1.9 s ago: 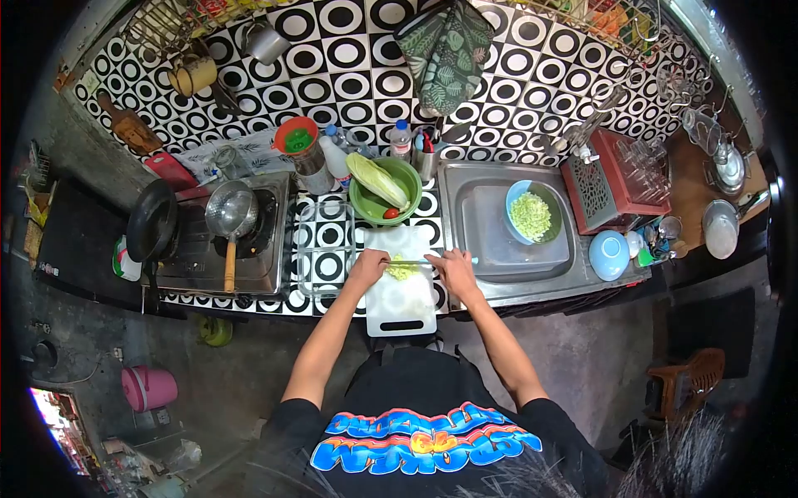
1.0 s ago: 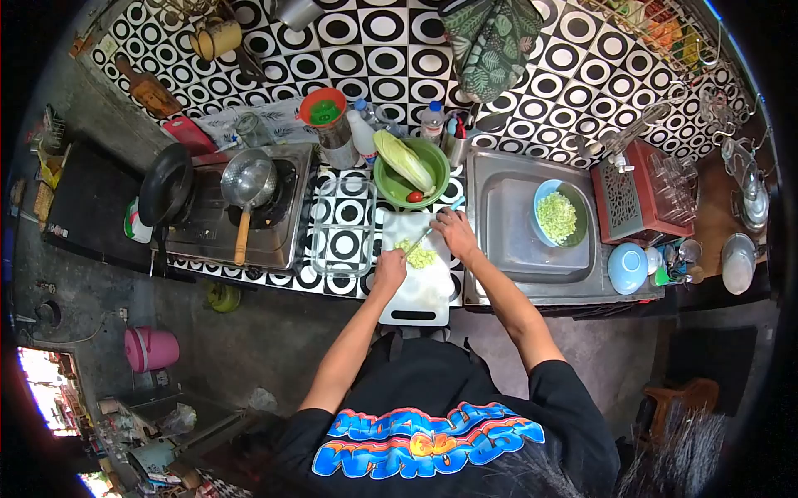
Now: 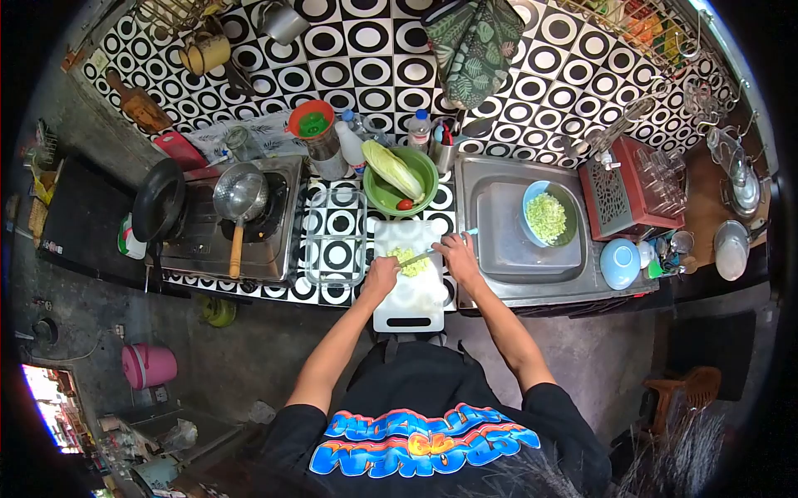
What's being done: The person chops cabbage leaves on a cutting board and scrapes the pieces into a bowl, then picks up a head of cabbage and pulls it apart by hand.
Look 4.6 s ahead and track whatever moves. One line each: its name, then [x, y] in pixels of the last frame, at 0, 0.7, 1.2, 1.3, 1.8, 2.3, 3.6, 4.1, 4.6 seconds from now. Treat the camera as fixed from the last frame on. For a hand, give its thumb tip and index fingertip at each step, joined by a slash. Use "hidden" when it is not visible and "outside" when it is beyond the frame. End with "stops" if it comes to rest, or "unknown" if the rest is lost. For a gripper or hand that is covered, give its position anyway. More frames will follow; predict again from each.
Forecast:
kitchen knife with light blue handle: [431, 251] [434, 262] [440, 262] [440, 262] [436, 276] [430, 265] [412, 246] stops
left hand: [399, 266]/[395, 266] [398, 271]/[394, 270] [403, 270]/[397, 269] [401, 270]/[396, 270] [394, 275]/[396, 272] [396, 283]/[397, 280] [379, 271]/[380, 268] stops
right hand: [446, 256]/[434, 245] [449, 271]/[435, 257] [453, 269]/[441, 257] [451, 267]/[438, 254] [448, 283]/[435, 269] [446, 267]/[428, 257] [421, 249]/[412, 246] stops

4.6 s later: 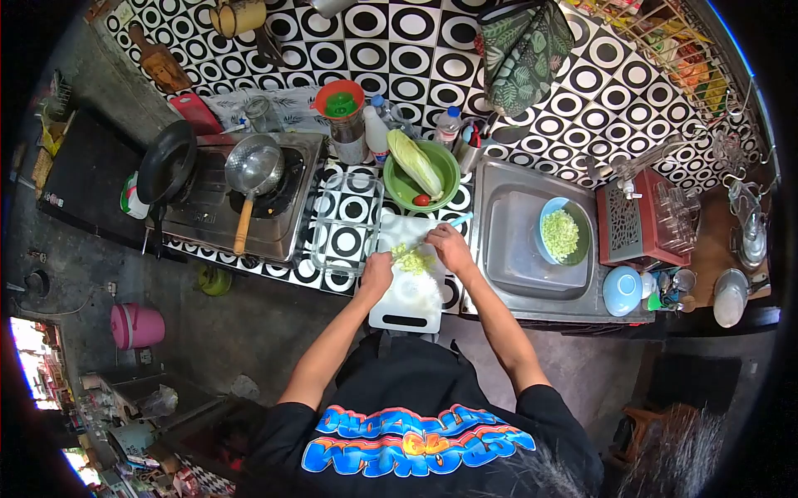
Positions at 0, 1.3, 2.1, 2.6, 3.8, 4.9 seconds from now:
kitchen knife with light blue handle: [425, 242] [425, 235] [430, 230] [425, 239] [424, 252] [440, 261]
left hand: [388, 262]/[388, 265] [388, 248]/[387, 247] [392, 249]/[392, 250] [391, 251]/[389, 250] [392, 276]/[390, 276] [402, 268]/[400, 267]
right hand: [435, 244]/[428, 240] [438, 238]/[427, 231] [441, 234]/[430, 228] [429, 242]/[421, 236] [432, 261]/[423, 254] [448, 261]/[445, 257]

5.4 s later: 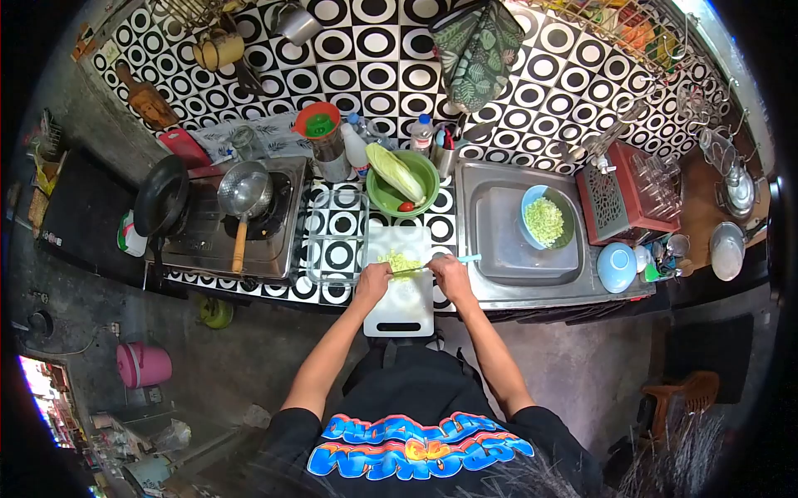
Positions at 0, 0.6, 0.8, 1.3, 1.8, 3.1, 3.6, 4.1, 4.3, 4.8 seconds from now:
kitchen knife with light blue handle: [428, 266] [433, 277] [430, 283] [425, 286] [416, 291] [418, 285] [416, 288] [415, 271] [412, 258] [400, 243]
left hand: [391, 275]/[389, 274] [392, 273]/[388, 271] [389, 275]/[389, 274] [388, 279]/[387, 277] [384, 277]/[384, 277] [384, 272]/[384, 273] [387, 269]/[386, 268] [382, 263]/[380, 262] [379, 264]/[376, 262] [375, 266]/[373, 266]
right hand: [434, 271]/[430, 267] [438, 279]/[435, 275] [439, 287]/[435, 284] [432, 289]/[428, 283] [423, 301]/[414, 289] [424, 291]/[417, 285] [422, 292]/[415, 283] [423, 277]/[413, 268] [419, 263]/[408, 257] [406, 251]/[397, 248]

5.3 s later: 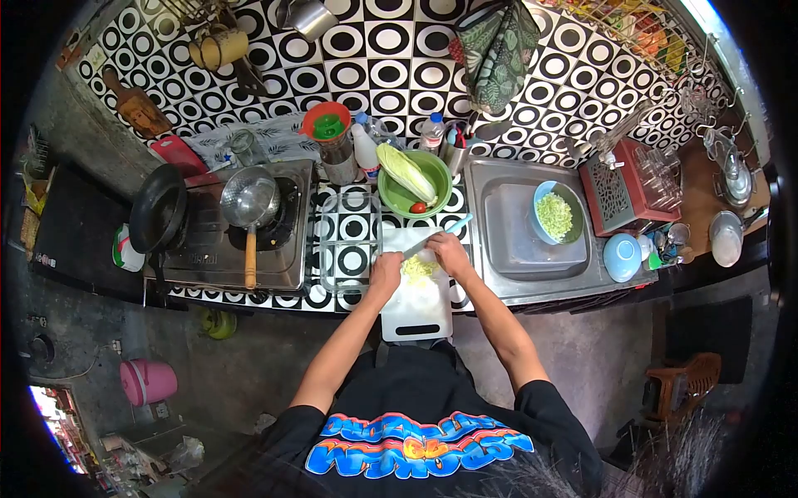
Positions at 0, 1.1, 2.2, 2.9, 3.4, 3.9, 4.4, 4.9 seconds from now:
kitchen knife with light blue handle: [429, 242] [449, 314] [516, 295] [562, 253] [571, 224] [591, 234] [575, 238] [580, 230]
white plastic cutting board: [415, 284] [423, 283] [488, 265] [545, 234] [551, 237] [546, 232] [554, 231] [528, 239]
small pile of chopped cabbage: [418, 268] [418, 268] [500, 243] [557, 216] [579, 209] hidden hidden hidden
left hand: [399, 264]/[400, 261] [405, 305]/[392, 286] [458, 278]/[457, 264] [525, 243]/[521, 231] [531, 244]/[527, 232] [529, 240]/[522, 227] [537, 239]/[531, 226] [505, 259]/[497, 245]
right hand: [436, 251]/[426, 246] [452, 311]/[455, 301] [525, 299]/[528, 286] [565, 272]/[562, 253] [572, 234]/[568, 220] [591, 239]/[591, 225] [575, 255]/[572, 237] [581, 236]/[580, 225]

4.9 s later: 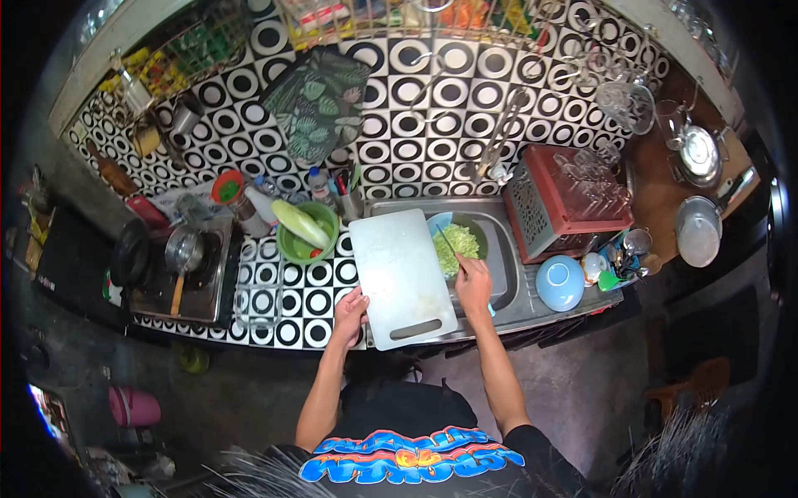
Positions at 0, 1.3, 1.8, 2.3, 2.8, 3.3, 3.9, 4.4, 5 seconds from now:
kitchen knife with light blue handle: [459, 261] [403, 297] [414, 276] [418, 287] [428, 279] [454, 272] [449, 286] [444, 277] [432, 280]
white plastic cutting board: [401, 276] [359, 307] stops
left hand: [368, 298]/[367, 285] [356, 313]/[341, 304] [410, 271]/[404, 263] [417, 262]/[416, 256] [420, 256]/[415, 250] [433, 267]/[428, 254] [450, 294]/[446, 269] [439, 289]/[438, 279] [427, 295]/[425, 279]
right hand: [462, 268]/[458, 255] [404, 311]/[402, 300] [414, 301]/[415, 285] [431, 279]/[427, 264] [454, 262]/[458, 253] [458, 279]/[471, 258] [450, 283]/[464, 261] [445, 289]/[442, 275] [439, 277]/[437, 261]

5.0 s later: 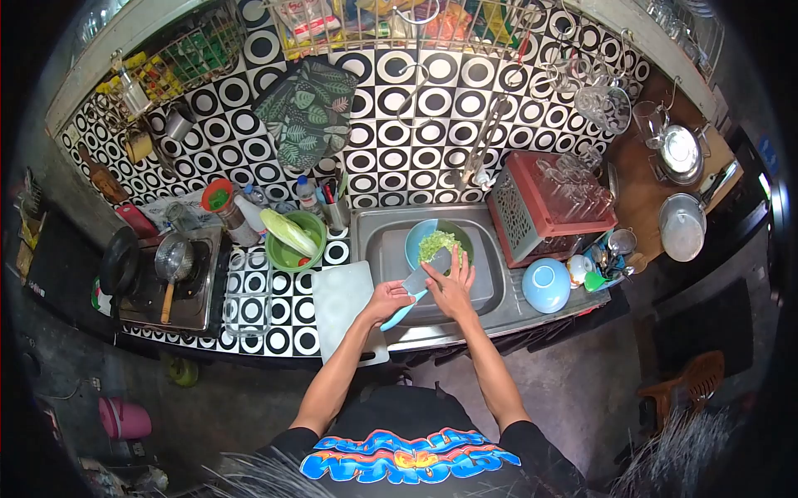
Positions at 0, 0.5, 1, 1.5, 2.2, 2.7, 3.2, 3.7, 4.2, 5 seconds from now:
kitchen knife with light blue handle: [419, 284] [409, 288] [418, 286] [409, 292] [376, 316] [343, 318] [325, 317] [324, 327] stops
white plastic cutting board: [348, 314] [348, 314] [348, 314] [348, 314] [347, 316] [331, 319] stops
head of napa cabbage: [289, 233] [289, 233] [289, 233] [289, 233] [289, 233] [289, 233] [289, 233] [286, 229] [284, 216] [300, 265]
left hand: [415, 299]/[413, 284] [404, 301]/[405, 289] [414, 298]/[414, 287] [403, 299]/[399, 288] [326, 335]/[318, 321] [305, 336]/[299, 321] [283, 308]/[280, 294] [266, 292]/[264, 281] [257, 285]/[256, 273] [293, 299]/[295, 279]
right hand: [426, 281]/[424, 266] [452, 257]/[455, 245] [468, 259]/[450, 255] [418, 296]/[418, 289] [377, 318]/[384, 305] [340, 324]/[352, 313] [314, 307]/[325, 298] [296, 251]/[303, 234] [282, 241]/[291, 225] [291, 302]/[306, 285]

